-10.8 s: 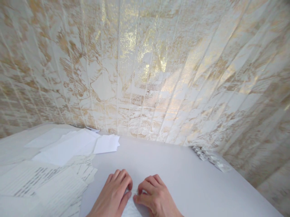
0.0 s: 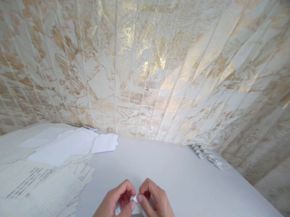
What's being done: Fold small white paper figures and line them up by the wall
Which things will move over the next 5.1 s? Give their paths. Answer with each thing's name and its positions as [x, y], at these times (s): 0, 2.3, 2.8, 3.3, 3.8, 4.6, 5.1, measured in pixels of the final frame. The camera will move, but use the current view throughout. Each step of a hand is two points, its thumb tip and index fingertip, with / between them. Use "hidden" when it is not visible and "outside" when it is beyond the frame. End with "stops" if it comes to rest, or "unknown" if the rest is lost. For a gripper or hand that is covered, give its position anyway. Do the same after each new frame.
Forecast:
small folded printed paper piece: [135, 199] [136, 200] [136, 202] [138, 207] [133, 203] stops
right hand: [137, 195]/[139, 200] [134, 209]/[142, 215] [140, 198]/[138, 203] [141, 200]/[139, 202] [142, 206]/[137, 206] [140, 206]/[138, 206] [137, 205]/[138, 203]

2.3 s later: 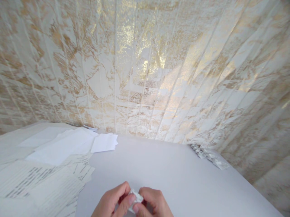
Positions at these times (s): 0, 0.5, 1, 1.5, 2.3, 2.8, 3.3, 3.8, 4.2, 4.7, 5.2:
small folded printed paper piece: [135, 199] [136, 201] [137, 207] [133, 203] [135, 202] [134, 204] [135, 200] [135, 201] [135, 200] [134, 199] [136, 198]
right hand: [134, 208]/[142, 214] [140, 197]/[137, 202] [140, 199]/[139, 201] [142, 205]/[136, 205] [140, 205]/[138, 205] [136, 204]/[138, 202] [137, 201]/[140, 200] [141, 198]/[139, 197] [143, 202]/[138, 196] [142, 202]/[138, 196] [142, 203]/[139, 201]

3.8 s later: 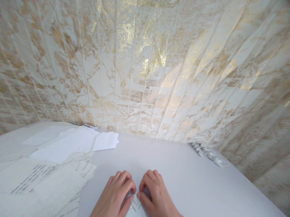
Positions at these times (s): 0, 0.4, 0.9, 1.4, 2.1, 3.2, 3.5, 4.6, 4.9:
left hand: [128, 195]/[134, 197] [128, 195]/[136, 195] [127, 196]/[134, 196] [131, 196]/[131, 197] [124, 201]/[131, 203] [129, 197]/[131, 201] [130, 195]/[130, 202] [126, 191]/[129, 196] [125, 193]/[130, 197]
right hand: [142, 195]/[140, 193] [144, 198]/[139, 193] [143, 199]/[139, 192] [143, 200]/[140, 197] [144, 207]/[135, 200] [138, 197]/[138, 199] [137, 198]/[137, 198] [141, 196]/[139, 195] [145, 195]/[137, 195]

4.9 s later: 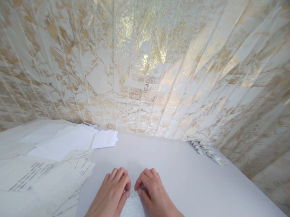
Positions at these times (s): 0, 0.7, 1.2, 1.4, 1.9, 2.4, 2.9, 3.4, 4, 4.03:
left hand: [124, 190]/[129, 194] [125, 190]/[131, 192] [129, 194]/[131, 195] [129, 195]/[132, 197] [127, 194]/[130, 199] [126, 195]/[130, 199] [126, 192]/[130, 199] [123, 195]/[129, 198] [128, 191]/[129, 199] [127, 192]/[129, 199]
right hand: [144, 192]/[136, 192] [142, 195]/[135, 191] [136, 194]/[134, 193] [137, 193]/[135, 194] [137, 196]/[134, 197] [137, 197]/[134, 197] [137, 197]/[134, 197] [137, 191]/[135, 199] [137, 194]/[135, 200] [136, 195]/[135, 200]

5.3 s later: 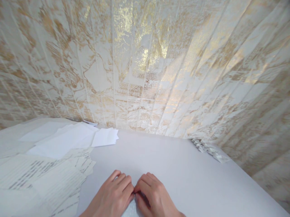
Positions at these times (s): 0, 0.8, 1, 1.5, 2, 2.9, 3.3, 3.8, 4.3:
small folded printed paper piece: [135, 194] [134, 189] [135, 190] [139, 189] [140, 195] [136, 194] [136, 190] stops
left hand: [126, 187]/[129, 197] [129, 191]/[135, 186] [128, 192]/[137, 178] [138, 198]/[141, 189] unknown
right hand: [139, 193]/[135, 197] [142, 192]/[134, 194] [143, 193]/[134, 193] [143, 194]/[135, 190] [144, 191]/[133, 197] [134, 190]/[137, 192] [140, 185]/[136, 189] [137, 187]/[138, 192] [140, 185]/[138, 183]

